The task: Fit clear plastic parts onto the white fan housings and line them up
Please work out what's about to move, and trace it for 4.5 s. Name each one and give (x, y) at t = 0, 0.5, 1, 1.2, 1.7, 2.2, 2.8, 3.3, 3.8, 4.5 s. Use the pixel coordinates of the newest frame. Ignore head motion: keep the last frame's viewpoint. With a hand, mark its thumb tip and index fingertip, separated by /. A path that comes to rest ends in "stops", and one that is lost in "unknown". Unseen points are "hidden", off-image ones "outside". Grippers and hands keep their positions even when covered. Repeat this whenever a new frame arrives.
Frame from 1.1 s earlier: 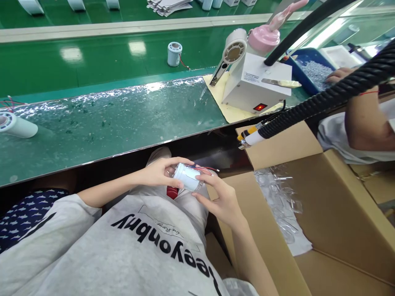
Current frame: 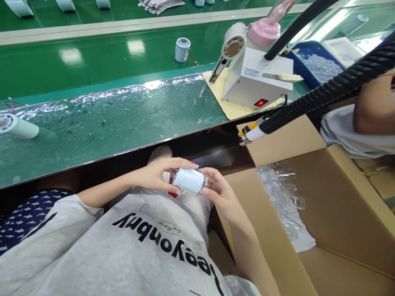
white fan housing with wires: (188, 180) (189, 182) (200, 168) (218, 159) (232, 150) (222, 168) (204, 179) (200, 180) (196, 183) (195, 183)
clear plastic sleeve: (194, 182) (194, 184) (204, 173) (219, 163) (231, 154) (224, 171) (207, 181) (203, 182) (198, 184) (197, 184)
left hand: (183, 197)/(200, 170) (182, 197)/(202, 171) (194, 178)/(207, 153) (217, 163)/(222, 145) (229, 154)/(232, 141) (202, 182)/(217, 157) (196, 194)/(211, 168) (192, 196)/(207, 166) (185, 196)/(203, 166) (186, 201)/(203, 174)
right hand: (197, 187)/(198, 172) (203, 178)/(194, 178) (210, 166)/(201, 168) (221, 160)/(215, 160) (227, 152)/(220, 149) (227, 165)/(217, 172) (221, 170)/(196, 188) (198, 198)/(208, 171) (198, 196)/(198, 178) (202, 201)/(201, 172)

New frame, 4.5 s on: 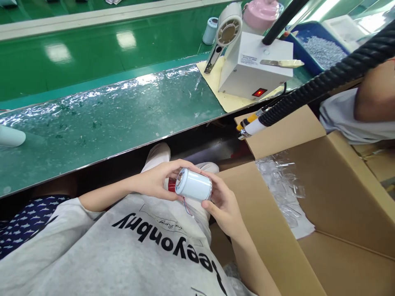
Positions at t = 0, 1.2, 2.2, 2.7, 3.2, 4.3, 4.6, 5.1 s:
white fan housing with wires: (193, 184) (191, 182) (157, 44) stops
white fan housing with wires: (11, 136) (11, 136) (11, 136) outside (147, 157) (183, 173) (182, 170) (183, 176)
clear plastic sleeve: (195, 185) (192, 183) (158, 47) stops
clear plastic sleeve: hidden hidden hidden hidden (213, 174) (195, 177) (192, 175) (191, 178)
left hand: (185, 203)/(201, 173) (196, 187)/(197, 173) (134, 79)/(126, 56) (27, 130)/(4, 134) (166, 149)/(164, 161) (182, 189)/(194, 163) (183, 185)/(191, 158) (180, 195)/(195, 163)
right hand: (201, 202)/(199, 171) (200, 194)/(188, 197) unknown

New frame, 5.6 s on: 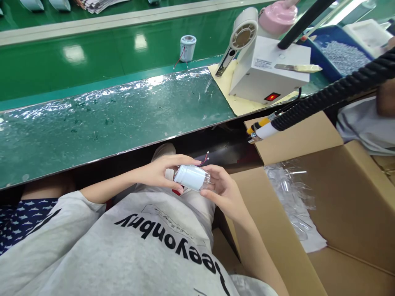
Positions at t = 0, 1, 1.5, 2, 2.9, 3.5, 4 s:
white fan housing with wires: (190, 177) (192, 176) (206, 173) (222, 183) (179, 173) (194, 181) (199, 178)
clear plastic sleeve: (197, 179) (201, 182) outside hidden hidden hidden hidden
clear plastic sleeve: hidden hidden hidden hidden (307, 177) (212, 176) (209, 183)
left hand: (186, 195)/(203, 166) (186, 192)/(200, 164) (201, 189)/(211, 164) (218, 198)/(221, 172) (178, 168)/(183, 164) (204, 180)/(202, 176) (199, 195)/(209, 171)
right hand: (198, 190)/(200, 170) (207, 177)/(203, 172) (348, 286)/(349, 293) outside (300, 172)/(303, 186) (210, 182)/(201, 172) (217, 177)/(214, 189)

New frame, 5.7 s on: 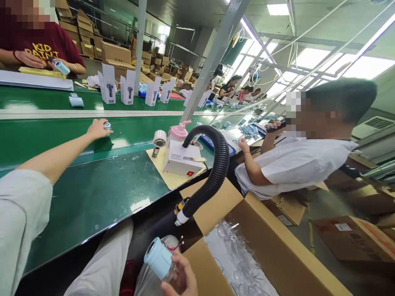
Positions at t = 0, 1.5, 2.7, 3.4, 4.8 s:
white fan housing with wires: (106, 127) (145, 125) stops
white fan housing with wires: (159, 257) outside (167, 224) outside outside
clear plastic sleeve: (106, 128) (145, 126) stops
clear plastic sleeve: (164, 263) outside (169, 230) outside outside
left hand: (114, 129)/(110, 123) outside/(144, 276) (172, 228)/(172, 207) outside/(153, 280) outside/(147, 291)
right hand: (161, 289)/(166, 263) outside/(146, 288) (174, 234)/(172, 225) outside/(149, 294) (150, 284)/outside

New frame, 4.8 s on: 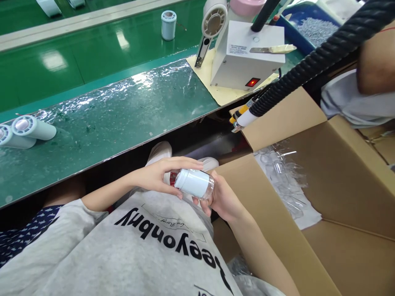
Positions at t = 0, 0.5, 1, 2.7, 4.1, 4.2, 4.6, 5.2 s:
white fan housing with wires: (192, 182) (192, 175) (193, 181) (141, 23) (152, 36) stops
white fan housing with wires: (35, 127) (35, 127) (35, 127) hidden (69, 130) (92, 133) (154, 167) (168, 171)
clear plastic sleeve: (199, 185) (197, 177) (195, 182) (142, 26) (153, 38) stops
clear plastic sleeve: hidden hidden hidden (289, 162) hidden hidden (190, 161) (190, 169)
left hand: (183, 201)/(207, 169) (189, 189)/(202, 163) (185, 198)/(204, 163) (149, 40)/(136, 28) (62, 112)/(77, 125) (85, 116)/(112, 131) (175, 163)/(178, 161) (180, 186)/(192, 160)
right hand: (209, 166)/(191, 187) (196, 196)/(202, 167) (197, 200)/(196, 174) (281, 155)/(284, 156) unknown

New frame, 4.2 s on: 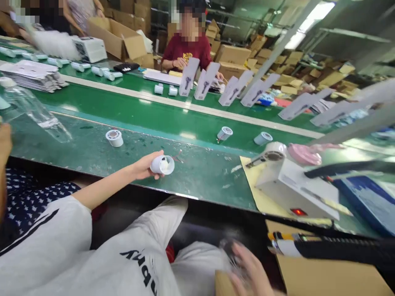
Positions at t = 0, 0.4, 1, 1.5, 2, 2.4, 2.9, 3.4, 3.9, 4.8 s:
white fan housing with wires: (162, 164) (199, 230) (206, 241) (208, 242) (208, 249) (208, 248) (207, 250) (208, 250) (243, 253) (248, 261)
clear plastic sleeve: hidden (212, 240) (215, 252) (213, 250) (213, 258) (213, 257) (210, 257) (210, 258) (234, 259) (235, 265)
left hand: (166, 152)/(167, 166) (203, 233)/(205, 232) (196, 259)/(218, 242) (202, 258)/(218, 235) (195, 266)/(224, 247) (193, 265)/(224, 249) (191, 266)/(224, 250) (193, 265)/(223, 242) (240, 255)/(249, 239) (219, 261)/(243, 241)

